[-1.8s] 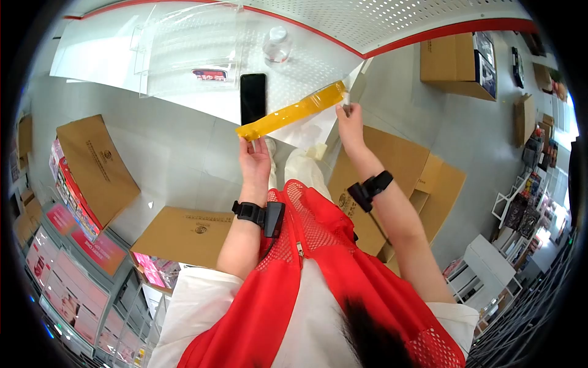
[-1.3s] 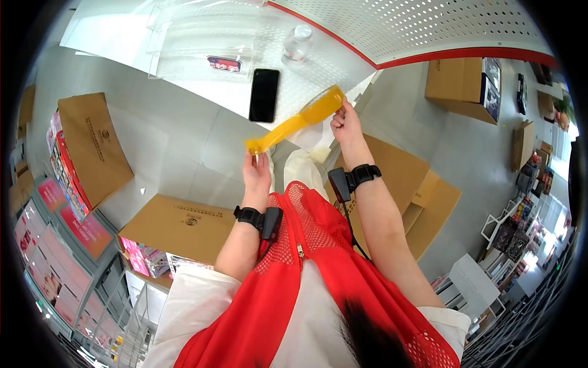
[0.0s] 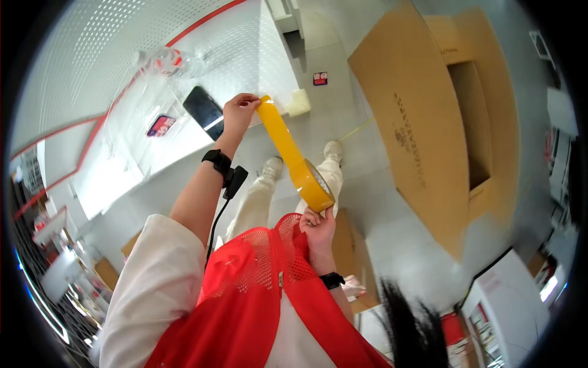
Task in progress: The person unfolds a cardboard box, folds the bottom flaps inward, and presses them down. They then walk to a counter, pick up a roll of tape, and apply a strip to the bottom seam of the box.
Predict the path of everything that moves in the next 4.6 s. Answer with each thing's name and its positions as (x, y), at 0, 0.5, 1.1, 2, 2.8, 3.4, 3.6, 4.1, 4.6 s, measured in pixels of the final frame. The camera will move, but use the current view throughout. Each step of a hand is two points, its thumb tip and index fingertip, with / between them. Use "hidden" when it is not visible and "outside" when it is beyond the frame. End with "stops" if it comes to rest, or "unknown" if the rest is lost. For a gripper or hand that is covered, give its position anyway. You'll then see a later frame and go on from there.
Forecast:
roll of yellow packing tape: (313, 186) (287, 195) (289, 194) (268, 206) (235, 53) stops
strip of yellow tape: hidden hidden hidden (264, 118) (264, 118) (276, 125) (269, 137) (258, 150) (397, 293)
slim silver utility knife: hidden hidden hidden (366, 187) (278, 88) (280, 83) stops
left hand: (257, 101)/(255, 99) (260, 101)/(249, 97) (287, 190)/(290, 188) (268, 225)/(270, 215) (256, 141)/(254, 130) (274, 144)/(275, 147) (266, 169)/(268, 172) (244, 182)/(254, 180) (315, 245)/(337, 242)
right hand: (332, 201)/(321, 201) (300, 213)/(291, 212) (297, 200)/(285, 199) (369, 189)/(367, 185) (283, 101)/(286, 96) (285, 138)/(301, 129) (274, 152)/(271, 156) (262, 173)/(263, 174) (409, 334)/(408, 328)

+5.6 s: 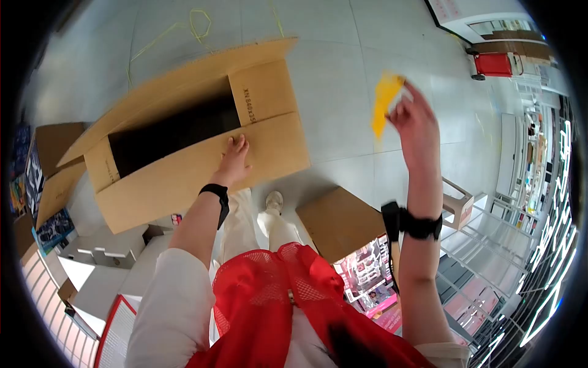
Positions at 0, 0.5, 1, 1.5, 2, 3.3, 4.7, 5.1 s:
strip of yellow tape: (385, 101) outside (277, 83) (292, 93) (262, 83) (281, 99) (322, 115) (312, 109)
large brown cardboard box: (188, 138) (191, 139) (200, 140) (197, 142) (197, 143) (201, 147) (205, 140) (210, 135)
left hand: (248, 168)/(246, 143) (243, 163)/(245, 139) (242, 160)/(246, 132) (242, 159)/(238, 116) stops
right hand: (405, 100)/(400, 81) (261, 46)/(276, 10) (275, 113)/(284, 84) (304, 106)/(307, 102) (284, 93)/(277, 71) (286, 90)/(281, 96) (324, 109)/(331, 113) (316, 98)/(312, 102)

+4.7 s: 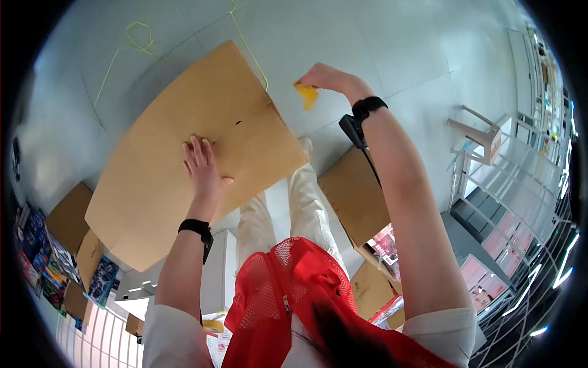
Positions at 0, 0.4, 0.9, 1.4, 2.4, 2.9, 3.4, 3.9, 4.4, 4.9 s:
strip of yellow tape: (307, 94) (293, 88) (284, 96) (299, 73) (279, 89) (311, 77) (287, 93) stops
large brown cardboard box: (193, 156) (206, 141) (213, 136) (212, 138) (211, 141) (206, 143) (209, 143) (209, 144) (212, 141) (207, 144)
right hand: (306, 88)/(316, 90) (290, 78)/(287, 84) (282, 86)/(289, 90) (297, 63)/(294, 71) (280, 79)/(280, 88) (309, 66)/(303, 72) (285, 83)/(282, 89) (282, 79)/(278, 87) (277, 83)/(277, 90) (274, 89)/(287, 89)

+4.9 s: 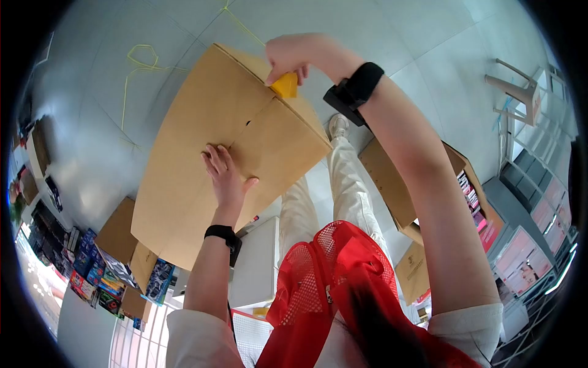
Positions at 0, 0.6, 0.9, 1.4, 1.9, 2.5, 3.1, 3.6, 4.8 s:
strip of yellow tape: (286, 85) (293, 75) (293, 78) (283, 85) (282, 83) (276, 81) (276, 93) (355, 25) (276, 94)
large brown cardboard box: (225, 150) (222, 153) (221, 153) (224, 151) (223, 152) (223, 153) (219, 156) (219, 156) (213, 160)
right hand: (272, 84)/(288, 79) (291, 43)/(301, 53) (313, 43)/(311, 63) (300, 77)/(305, 85) (297, 71)/(297, 77) (280, 87)/(293, 76) (278, 106)/(285, 101) (364, 25)/(358, 28) (268, 109)/(274, 97)

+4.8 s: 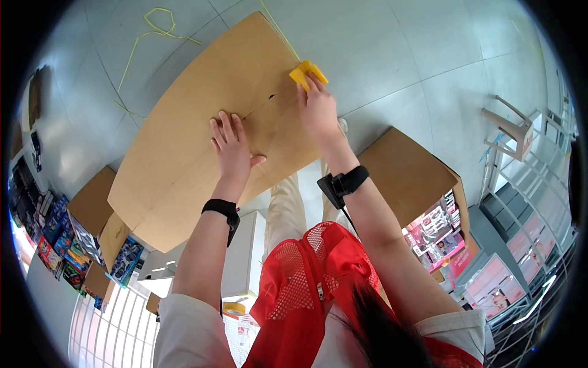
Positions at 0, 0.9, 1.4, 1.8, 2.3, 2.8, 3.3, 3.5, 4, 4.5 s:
strip of yellow tape: (308, 75) (295, 78) (292, 80) stops
large brown cardboard box: (223, 129) (222, 129) (221, 129) (225, 126) (237, 122) (242, 120) stops
right hand: (300, 85)/(307, 76) (290, 95)/(293, 81) (284, 111)/(286, 93) (326, 74)/(332, 71) (307, 63)/(311, 67) (319, 57)/(317, 63) (318, 64)/(312, 65) (317, 67)/(315, 66) (342, 64)/(339, 63) (317, 65)/(312, 74)

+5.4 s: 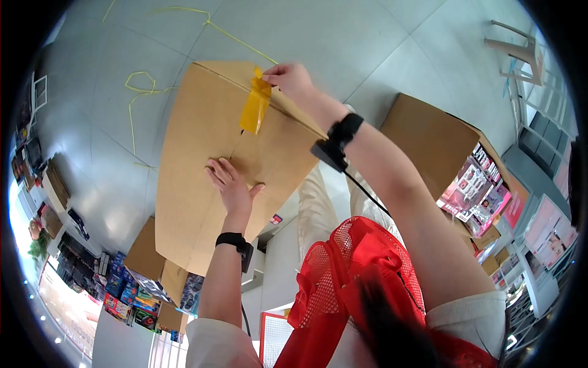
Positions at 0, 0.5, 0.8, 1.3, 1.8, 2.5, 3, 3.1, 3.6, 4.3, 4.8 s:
strip of yellow tape: (256, 104) (253, 110) (259, 107) (233, 143) (224, 163) (253, 113) (260, 106) (260, 105) (257, 108) (250, 117) (259, 111)
large brown cardboard box: (230, 159) (226, 161) (226, 162) (225, 161) (222, 163) stops
left hand: (259, 186)/(220, 160) (260, 186)/(222, 160) (260, 186)/(222, 162) (247, 178)/(224, 157) (257, 181)/(222, 160) (262, 187)/(221, 161) (261, 186)/(221, 161) unknown
right hand: (266, 78)/(267, 78) (270, 99)/(269, 96) (286, 89)/(283, 86) (229, 172)/(226, 167) (236, 157)/(230, 144) (276, 92)/(275, 83) (281, 85)/(282, 75) (279, 85)/(282, 73) (261, 113)/(272, 78) (245, 136)/(250, 95) (264, 183)/(249, 155)

